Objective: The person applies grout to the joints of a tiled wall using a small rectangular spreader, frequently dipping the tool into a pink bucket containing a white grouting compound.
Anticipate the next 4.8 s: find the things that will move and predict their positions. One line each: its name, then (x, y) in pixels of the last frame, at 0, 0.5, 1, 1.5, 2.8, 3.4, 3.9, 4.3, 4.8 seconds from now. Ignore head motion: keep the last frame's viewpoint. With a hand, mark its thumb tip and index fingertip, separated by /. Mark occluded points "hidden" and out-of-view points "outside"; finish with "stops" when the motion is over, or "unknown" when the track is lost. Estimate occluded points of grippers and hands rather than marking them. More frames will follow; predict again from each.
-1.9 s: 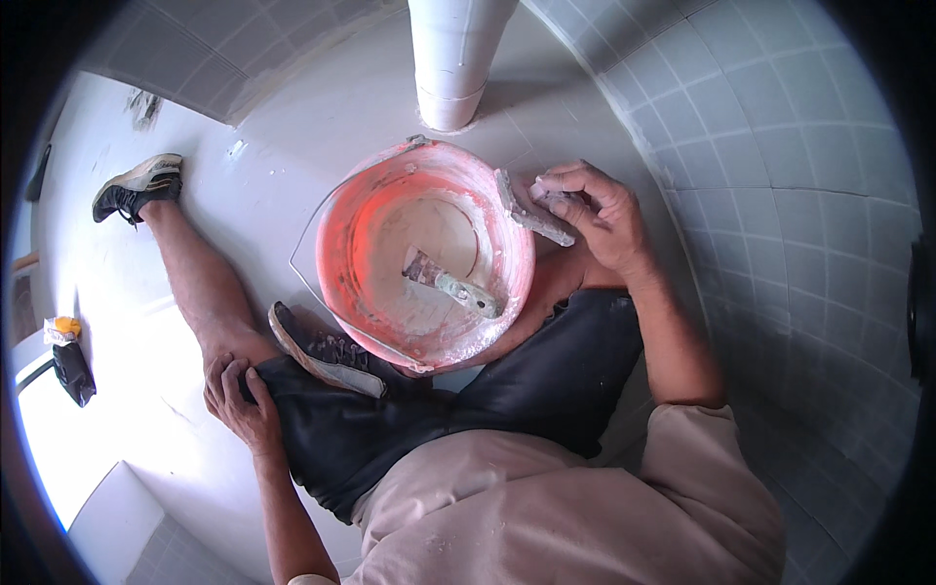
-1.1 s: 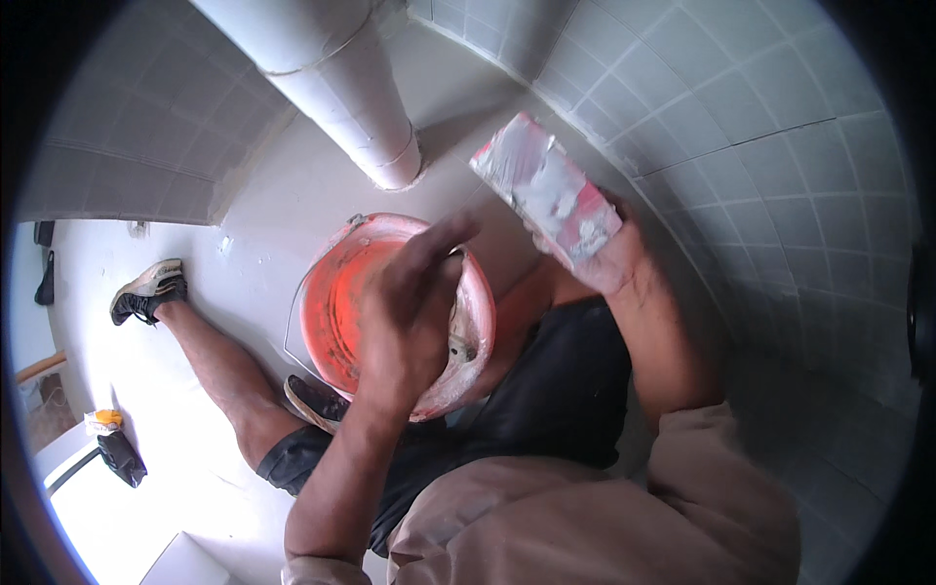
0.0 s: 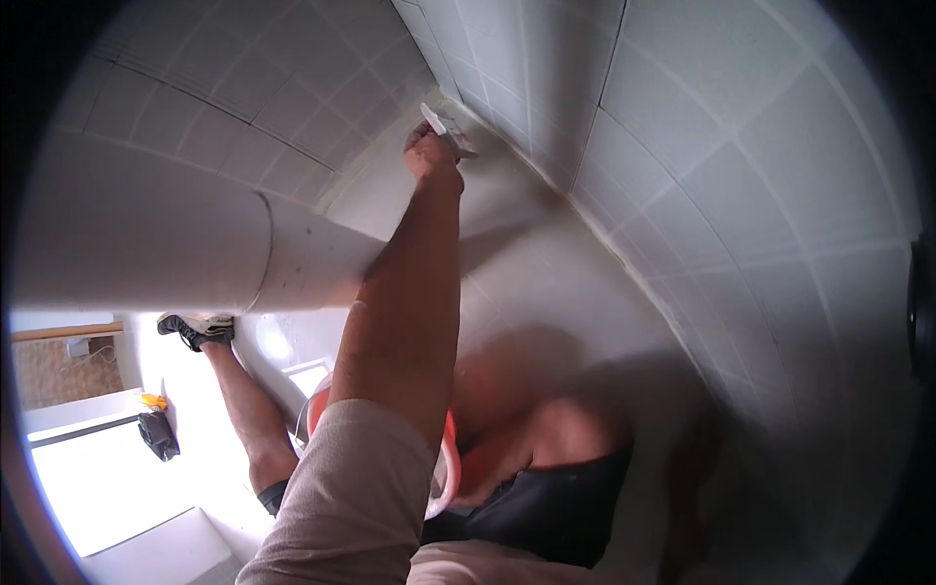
small rectangular grout spreader: (448, 132) (445, 123) (445, 120) (437, 129) (448, 130) (470, 143) (493, 164) (517, 184) (548, 221)
left hand: (429, 132)/(431, 116) (430, 122)/(431, 114) (428, 116)/(432, 108) (424, 127)/(428, 112) (435, 119)/(445, 125) (454, 131)/(463, 134) (486, 150)/(492, 156) (498, 170)/(509, 168) (536, 204)/(541, 206)
right hand: (693, 432)/(706, 414) (679, 445)/(690, 431) (682, 445)/(694, 432) (684, 444)/(695, 429) (684, 446)/(696, 430) (681, 440)/(693, 423) (684, 436)/(696, 417) (682, 433)/(696, 411) (685, 431)/(700, 407)

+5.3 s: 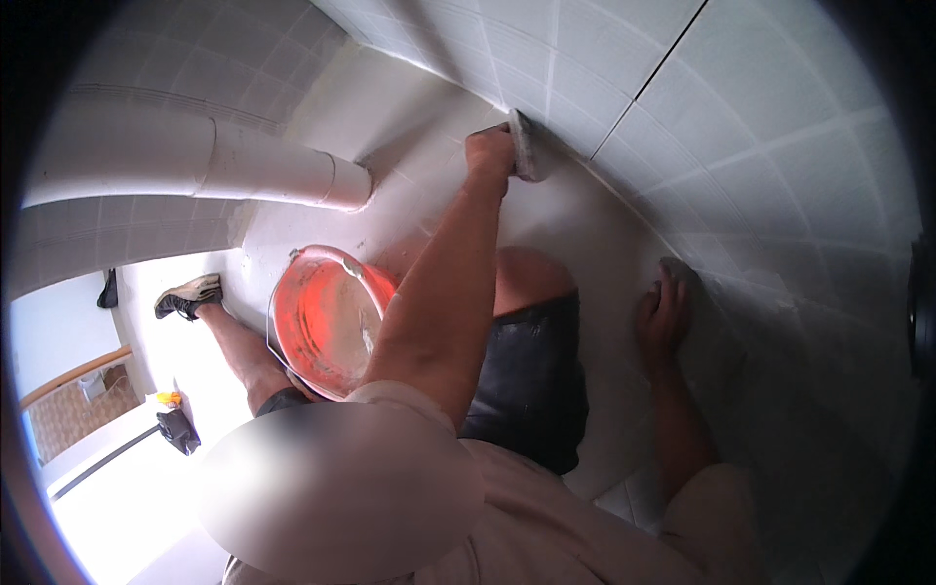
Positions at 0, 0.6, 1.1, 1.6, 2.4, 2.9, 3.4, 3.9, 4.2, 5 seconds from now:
small rectangular grout spreader: (522, 145) (462, 127) (403, 74) (407, 81) (439, 93) (500, 121) (481, 137) (516, 135) (540, 145) (513, 133)
left hand: (515, 132)/(520, 130) (447, 127)/(454, 114) (393, 71)/(393, 67) (399, 78)/(407, 67) (426, 92)/(433, 79) (488, 122)/(488, 108) (477, 137)/(478, 128) (508, 129)/(508, 118) (539, 139)/(535, 136) (489, 140)/(493, 130)
right hand: (658, 289)/(665, 262) (662, 291)/(671, 265) (661, 294)/(670, 274) (663, 298)/(674, 277) (661, 305)/(672, 284) (657, 301)/(667, 274) (658, 298)/(669, 271) (657, 295)/(665, 270) (655, 291)/(663, 267) (640, 290)/(648, 264)

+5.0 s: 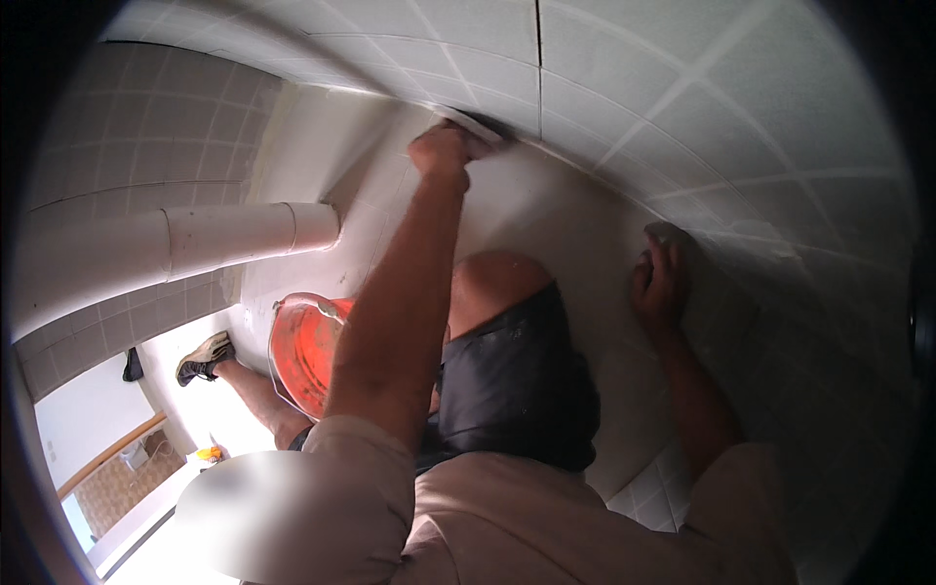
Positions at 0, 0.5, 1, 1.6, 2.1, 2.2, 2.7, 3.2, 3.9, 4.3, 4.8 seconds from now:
small rectangular grout spreader: (468, 126) (447, 137) (464, 153) (473, 137) (456, 135) (461, 132) (481, 145) (479, 131) (665, 239) (574, 367) (727, 300)
left hand: (445, 139)/(447, 129) (440, 134)/(435, 114) (454, 158)/(449, 141) (453, 126)/(446, 118) (444, 136)/(440, 122) (450, 133)/(446, 119) (475, 139)/(473, 130) (466, 129)/(465, 116) (650, 232)/(650, 224) (559, 375)/(573, 341) (412, 511)/(445, 484)
right hand: (635, 260)/(638, 231) (652, 258)/(656, 229) (652, 260)/(658, 231) (652, 259)/(656, 230) (652, 261)/(658, 232) (654, 261)/(660, 232) (657, 262)/(662, 231) (658, 263)/(661, 234) (670, 257)/(680, 240) (616, 371)/(587, 350) (729, 314)/(734, 298)

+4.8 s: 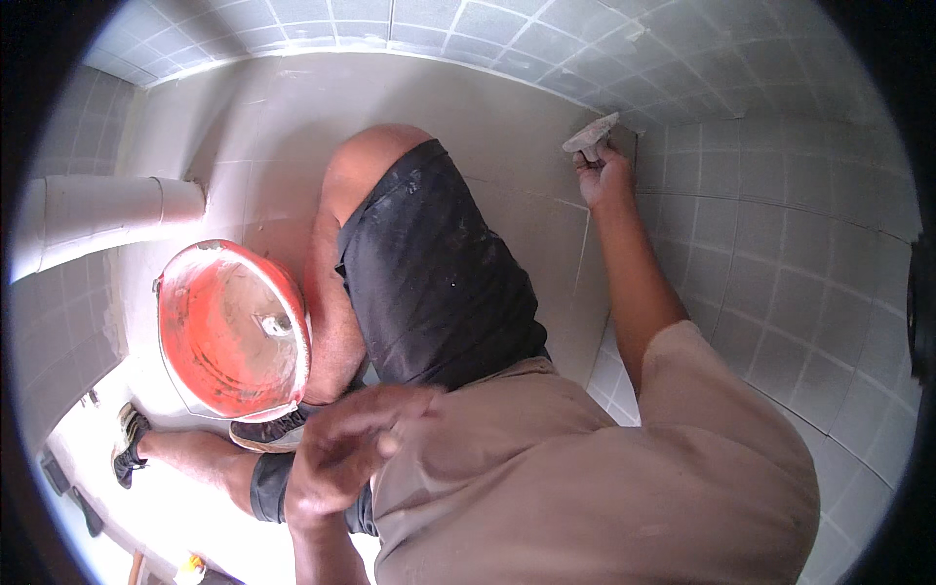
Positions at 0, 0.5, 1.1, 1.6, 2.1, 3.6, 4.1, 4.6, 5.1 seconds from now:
small rectangular grout spreader: (591, 135) (534, 92) (337, 69) (264, 283) hidden hidden hidden hidden hidden
left hand: (397, 443)/(416, 394) (322, 513)/(338, 508) (313, 501)/(330, 499) (305, 487)/(322, 483) (257, 402)/(230, 393) (227, 415)/(224, 407) (229, 404)/(228, 395) stops
right hand: (599, 144)/(597, 133) (530, 96)/(533, 91) (360, 58)/(339, 59) (247, 262)/(229, 255) (229, 314)/(229, 295) unknown

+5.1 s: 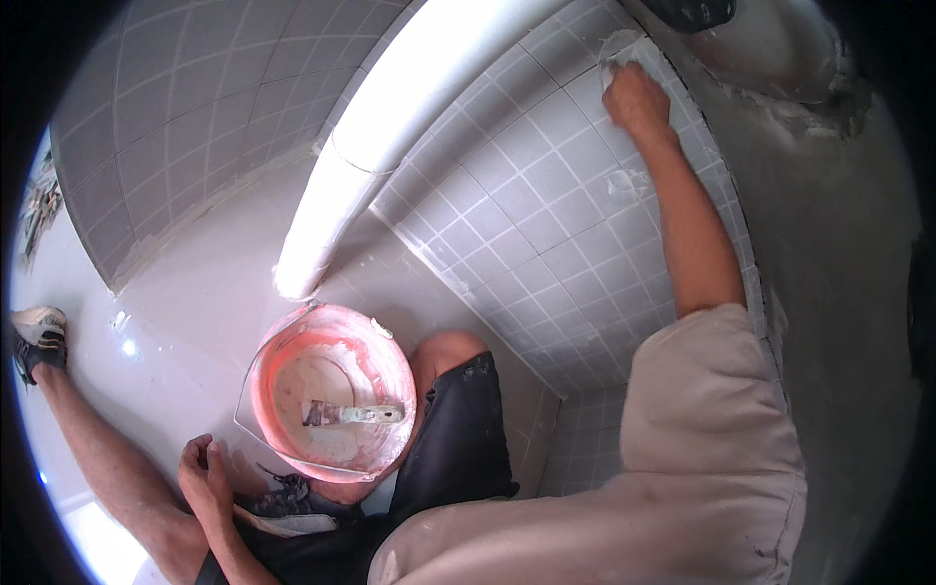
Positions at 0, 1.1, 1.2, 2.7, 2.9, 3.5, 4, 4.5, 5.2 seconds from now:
small rectangular grout spreader: (611, 76) (595, 76) (589, 77) (626, 51) (630, 52) (625, 205) (610, 152) (623, 162) (595, 162)
right hand: (624, 79)/(627, 73) (607, 83)/(608, 74) (603, 92)/(603, 79) (631, 60)/(630, 53) (631, 65)/(631, 62) (627, 218)/(629, 207) (622, 170)/(622, 147) (633, 167)/(621, 144) (602, 171)/(601, 154)

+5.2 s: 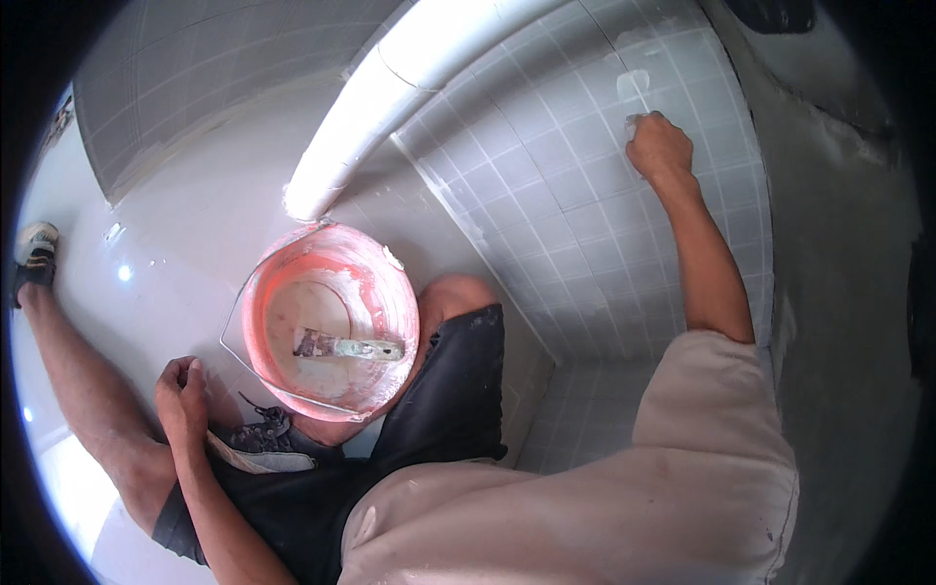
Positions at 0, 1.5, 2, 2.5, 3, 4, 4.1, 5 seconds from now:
small rectangular grout spreader: (635, 127) (615, 66) (637, 188) (619, 214) (633, 196) (565, 191) (593, 192) (550, 213)
right hand: (641, 138)/(642, 122) (620, 76)/(618, 71) (643, 212)/(638, 194) (620, 235)/(618, 212) (638, 197)/(648, 185) (587, 186)/(591, 182) (602, 189)/(614, 182) (562, 214)/(561, 207)

